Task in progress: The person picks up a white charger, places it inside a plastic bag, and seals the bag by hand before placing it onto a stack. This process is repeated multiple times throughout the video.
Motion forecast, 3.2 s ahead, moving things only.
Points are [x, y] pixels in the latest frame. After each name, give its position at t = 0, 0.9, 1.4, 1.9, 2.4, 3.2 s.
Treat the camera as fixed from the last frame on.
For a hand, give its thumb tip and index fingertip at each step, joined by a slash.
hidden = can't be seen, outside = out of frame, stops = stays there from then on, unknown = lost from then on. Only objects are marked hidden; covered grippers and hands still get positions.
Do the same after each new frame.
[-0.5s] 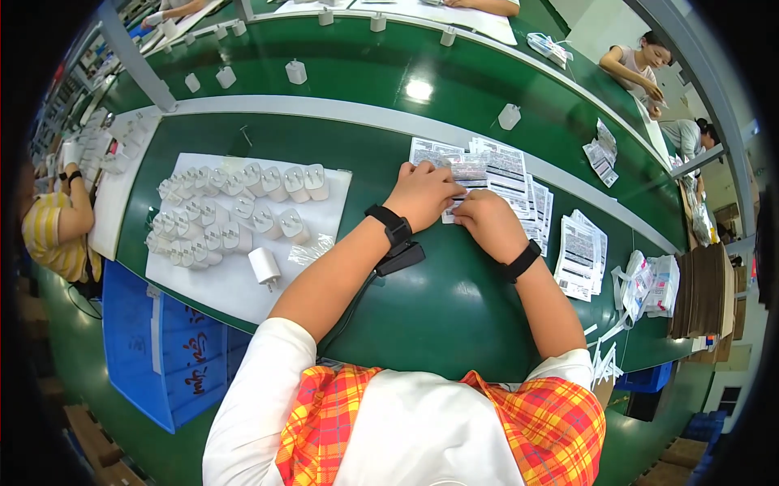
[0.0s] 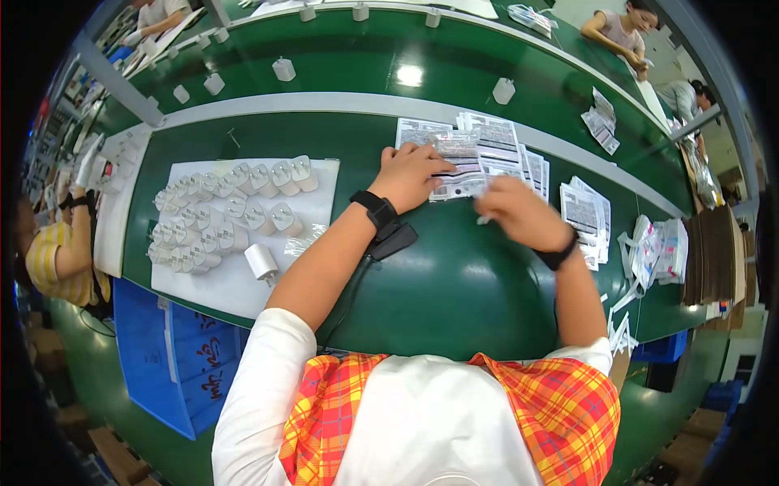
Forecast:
printed plastic bag with charger inside: [456, 166] [449, 148] [474, 53] stops
white printed plastic bag: hidden hidden [426, 156] [428, 159] [420, 157] [400, 141]
white charger: [503, 91] [503, 91] [503, 91] [503, 91] [527, 82] [435, 153]
left hand: [438, 185]/[446, 172] [427, 164]/[435, 151] [411, 145]/[419, 137] [410, 172]/[418, 146] [408, 167]/[421, 147] [409, 153]/[411, 133]
right hand: [502, 214]/[501, 210] [465, 158]/[468, 120] [431, 167]/[427, 148] [457, 215]/[444, 210] [532, 89]/[539, 88] [413, 181]/[422, 154]

